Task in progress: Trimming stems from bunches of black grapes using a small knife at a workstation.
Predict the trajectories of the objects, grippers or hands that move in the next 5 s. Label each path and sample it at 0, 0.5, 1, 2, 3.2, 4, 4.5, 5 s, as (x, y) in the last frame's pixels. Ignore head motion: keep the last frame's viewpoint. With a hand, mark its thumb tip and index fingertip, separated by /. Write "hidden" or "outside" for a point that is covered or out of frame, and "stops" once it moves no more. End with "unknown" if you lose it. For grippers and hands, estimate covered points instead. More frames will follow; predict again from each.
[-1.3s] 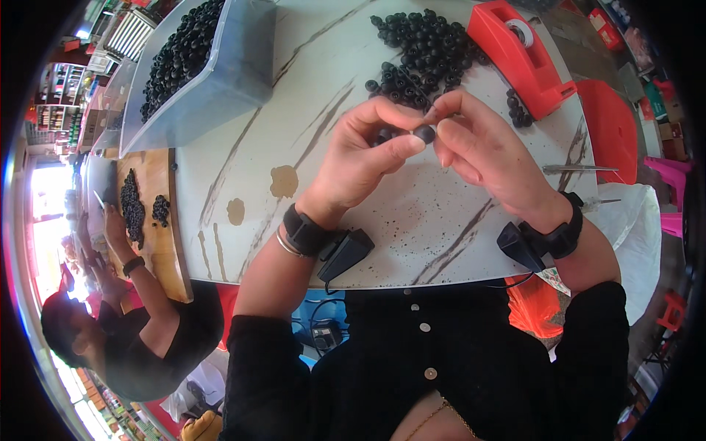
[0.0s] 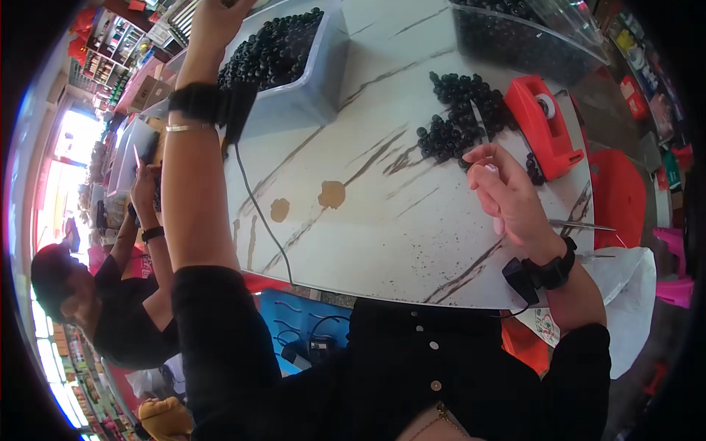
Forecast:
small red-handled knife: (484, 137) (521, 124) (497, 99) (451, 147) (473, 123) (475, 123) (472, 124) (453, 145)
black grape: hidden (474, 173) (467, 176) (454, 144) (446, 145) hidden hidden hidden
black grape: hidden hidden hidden hidden hidden (450, 159) (459, 157) (454, 141)
left hand: outside (465, 188)/(475, 173) (463, 182)/(467, 171) (444, 150)/(441, 142) (437, 149)/(440, 140) (447, 172)/(444, 160) (454, 166)/(458, 150) (444, 148)/(441, 142)
right hand: (479, 168)/(470, 158) (506, 146)/(498, 134) (487, 129)/(476, 123) (469, 164)/(460, 145) (470, 154)/(462, 147) (473, 151)/(465, 146) (483, 140)/(468, 145) (470, 161)/(458, 140)

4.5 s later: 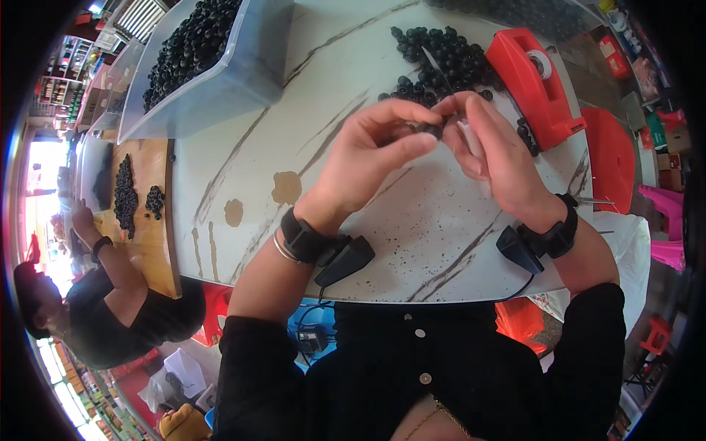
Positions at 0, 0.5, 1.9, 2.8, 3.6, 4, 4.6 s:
small red-handled knife: (448, 88) (424, 116) (442, 96) (447, 92) (423, 119) (423, 122) hidden
black grape: (432, 131) (425, 112) hidden hidden hidden hidden hidden
black grape: hidden hidden (407, 133) (430, 133) (424, 111) (423, 113) (428, 126)
left hand: (428, 142)/(431, 122) (412, 122)/(408, 114) (395, 122)/(402, 114) (425, 143)/(432, 123) (411, 124)/(406, 115) (410, 128)/(408, 117) (418, 135)/(419, 122)
right hand: (463, 109)/(443, 114) (448, 136)/(430, 110) (445, 129)/(432, 116) (445, 126)/(438, 117) (446, 141)/(429, 113) (442, 144)/(433, 120) (452, 120)/(433, 119)

